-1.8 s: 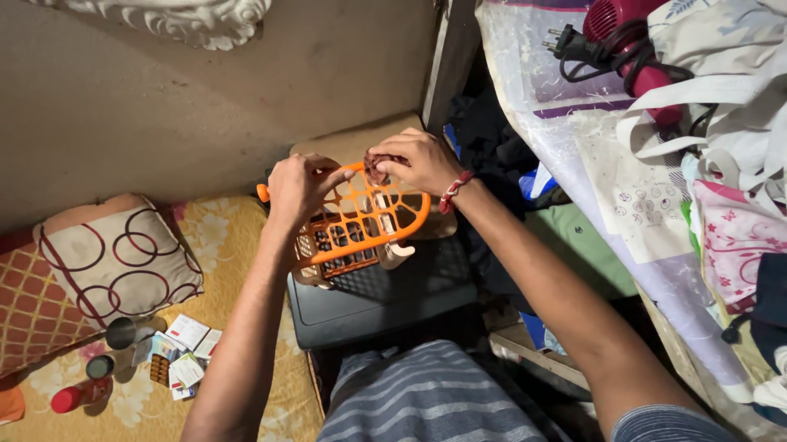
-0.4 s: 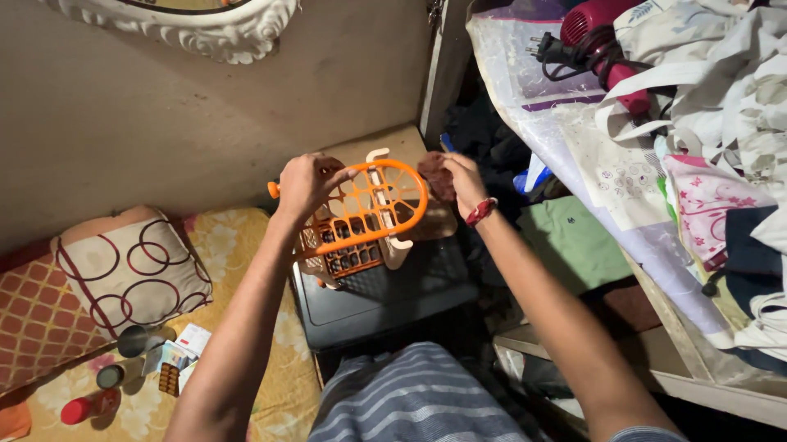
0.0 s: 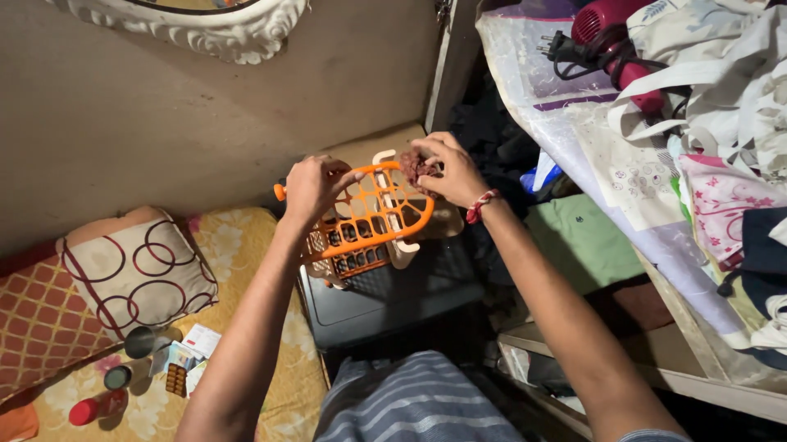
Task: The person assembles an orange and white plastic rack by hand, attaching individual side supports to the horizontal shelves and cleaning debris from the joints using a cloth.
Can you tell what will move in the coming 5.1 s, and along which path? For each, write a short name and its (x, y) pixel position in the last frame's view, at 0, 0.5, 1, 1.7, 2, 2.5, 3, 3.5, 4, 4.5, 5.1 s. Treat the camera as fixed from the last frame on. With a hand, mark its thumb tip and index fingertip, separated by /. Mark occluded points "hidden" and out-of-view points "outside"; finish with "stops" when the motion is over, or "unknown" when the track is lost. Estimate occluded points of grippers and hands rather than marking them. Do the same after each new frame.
reddish-brown patterned cloth: (416, 166) (409, 175) (414, 181) (409, 177) (406, 172) (407, 177) (416, 176) (447, 191) (437, 203) (427, 196) (437, 207)
right hand: (421, 178)/(414, 148) (410, 178)/(408, 171) (413, 168)/(402, 170) (406, 174)/(397, 159) (396, 165)/(400, 169) (405, 158)/(406, 169) (417, 167)/(412, 173) (472, 174)/(456, 174) (438, 195)/(429, 184) (429, 192)/(433, 192) (441, 204)/(432, 195)

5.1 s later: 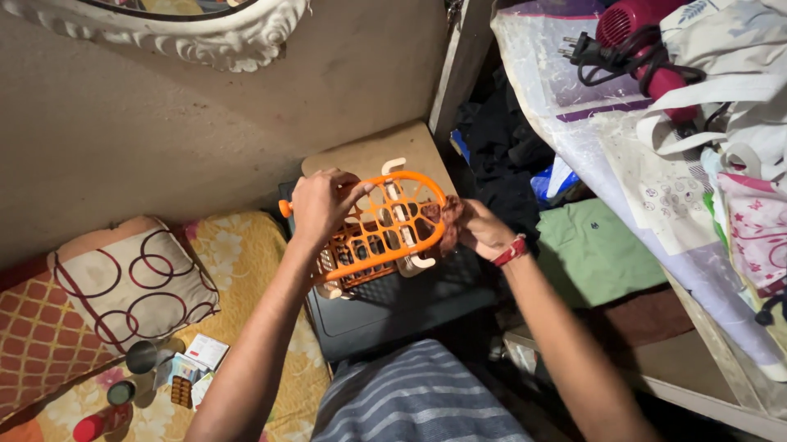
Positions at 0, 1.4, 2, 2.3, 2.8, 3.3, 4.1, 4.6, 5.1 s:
reddish-brown patterned cloth: (444, 221) (465, 226) (428, 237) (448, 220) (441, 221) (484, 239) (399, 240) (467, 202) (404, 217)
left hand: (372, 188)/(356, 183) (381, 188)/(362, 184) (384, 189)/(366, 186) (384, 189)/(367, 187) (382, 188)/(365, 185) (382, 191)/(367, 188) stops
right hand: (448, 218)/(438, 209) (479, 246)/(470, 219) (444, 245)/(445, 235) (464, 220)/(459, 207) (447, 245)/(443, 226) (506, 215)/(488, 212) (396, 262)/(393, 251) (469, 210)/(476, 195) (414, 221)/(409, 204)

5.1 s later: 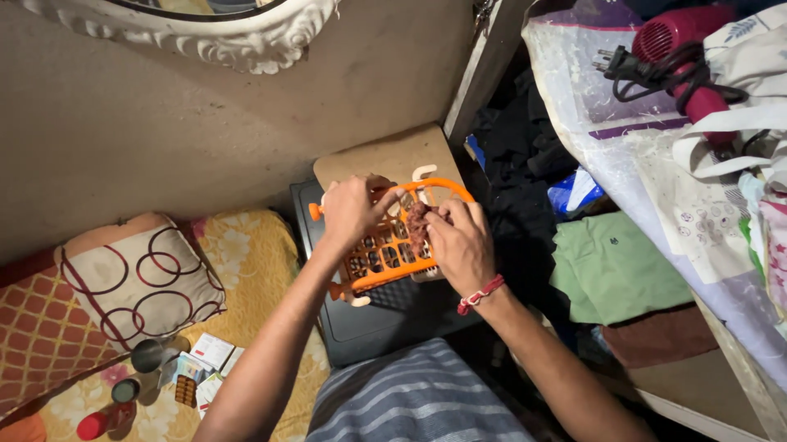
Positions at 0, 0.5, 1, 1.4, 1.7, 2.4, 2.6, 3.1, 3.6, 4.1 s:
reddish-brown patterned cloth: (421, 223) (421, 221) (479, 201) (413, 217) (416, 206) (434, 239) (424, 244) (431, 237) (479, 231) (442, 241)
right hand: (431, 228)/(426, 211) (430, 224)/(434, 220) (491, 186)/(486, 182) (425, 238)/(424, 216) (433, 212)/(429, 211) (447, 248)/(453, 241) (435, 259)/(435, 242) (422, 265)/(432, 240) (504, 215)/(514, 200) (431, 275)/(434, 238)

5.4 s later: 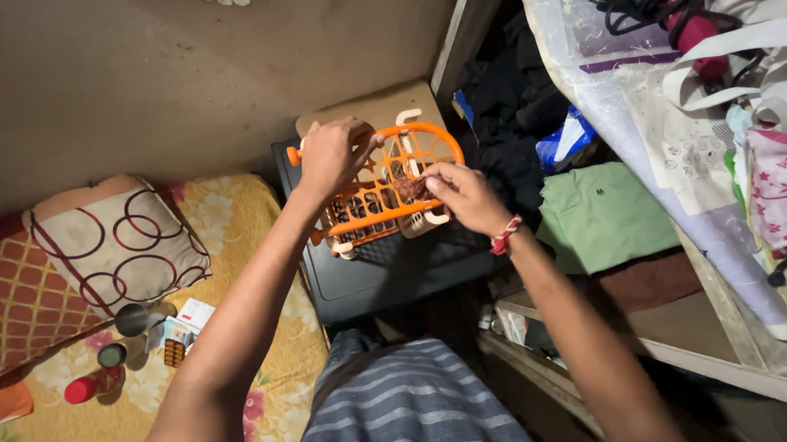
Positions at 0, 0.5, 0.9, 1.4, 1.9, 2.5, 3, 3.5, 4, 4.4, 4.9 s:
reddish-brown patterned cloth: (411, 189) (462, 166) (428, 182) (416, 181) (477, 165) (396, 131) (398, 132) (445, 172) (470, 125) (410, 130) (433, 148)
left hand: (385, 139)/(371, 136) (392, 140)/(374, 140) (386, 142)/(372, 142) (382, 140)/(372, 141) (384, 144)/(373, 140) (383, 142)/(376, 138) (384, 143)/(377, 145) (389, 147)/(384, 141) (388, 146)/(385, 138) (387, 147)/(384, 138) (380, 155)/(384, 139)
right hand: (431, 181)/(423, 179) (470, 171)/(473, 166) (417, 215)/(424, 187) (420, 201)/(428, 198) (504, 137)/(477, 128) (408, 154)/(404, 142) (412, 147)/(412, 143) (432, 139)/(428, 143) (475, 116)/(473, 112) (419, 161)/(420, 153) (408, 176)/(417, 160)

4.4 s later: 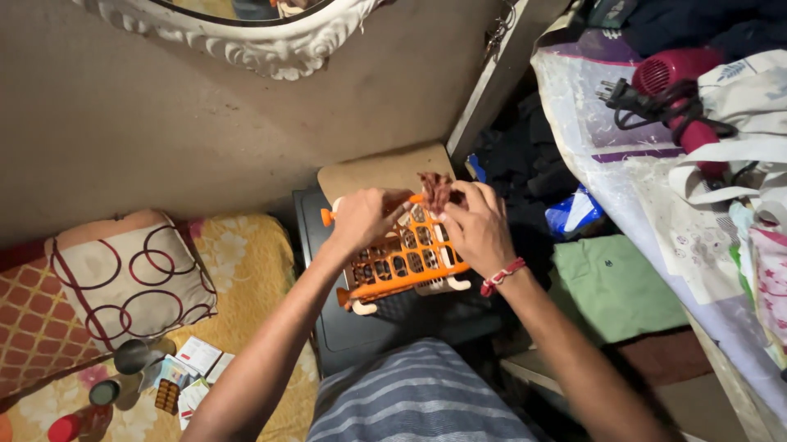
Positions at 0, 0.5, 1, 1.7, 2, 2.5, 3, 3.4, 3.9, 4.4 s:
orange and white plastic rack: (403, 249) (402, 247) (403, 245) (411, 254) (417, 259) (413, 276) (408, 277) (387, 266) (383, 268) (390, 269)
reddish-brown patterned cloth: (435, 192) (453, 207) (502, 211) (470, 266) (478, 252) (494, 218) (422, 217) (407, 213) (402, 177) (378, 218)
left hand: (411, 204)/(408, 194) (404, 212)/(408, 197) (406, 212)/(406, 199) (414, 225)/(408, 202) (424, 234)/(412, 209) (426, 246)/(410, 220) (399, 246)/(404, 217) (329, 232)/(325, 205) (353, 243)/(340, 210) (367, 242)/(335, 198)
right hand: (442, 221)/(443, 213) (428, 232)/(437, 217) (537, 189)/(514, 181) (495, 244)/(467, 244) (503, 226)/(472, 227) (506, 206)/(494, 189) (445, 235)/(441, 219) (431, 226)/(423, 212) (414, 175)/(412, 164) (369, 203)/(365, 215)

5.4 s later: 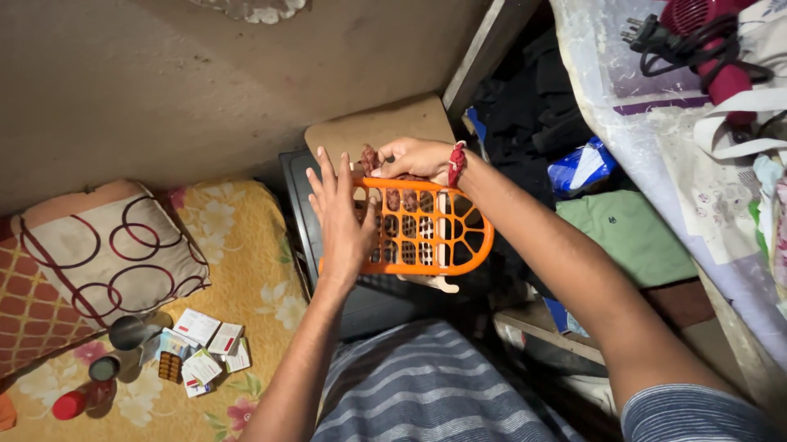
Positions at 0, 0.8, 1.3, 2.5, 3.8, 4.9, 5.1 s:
reddish-brown patterned cloth: (379, 168) (487, 119) (460, 150) (416, 250) (410, 261) (389, 251) (395, 244)
left hand: (374, 199)/(346, 154) (377, 184)/(351, 143) (409, 173)/(415, 186) (383, 237)/(406, 228) (384, 249)/(400, 220) (373, 235)/(397, 217) (363, 232)/(386, 212)
right hand: (376, 176)/(373, 176) (519, 81)/(487, 73) (513, 91)/(448, 93) (464, 210)/(461, 183) (458, 200)/(453, 179) (407, 224)/(410, 246) (456, 182)/(420, 203)

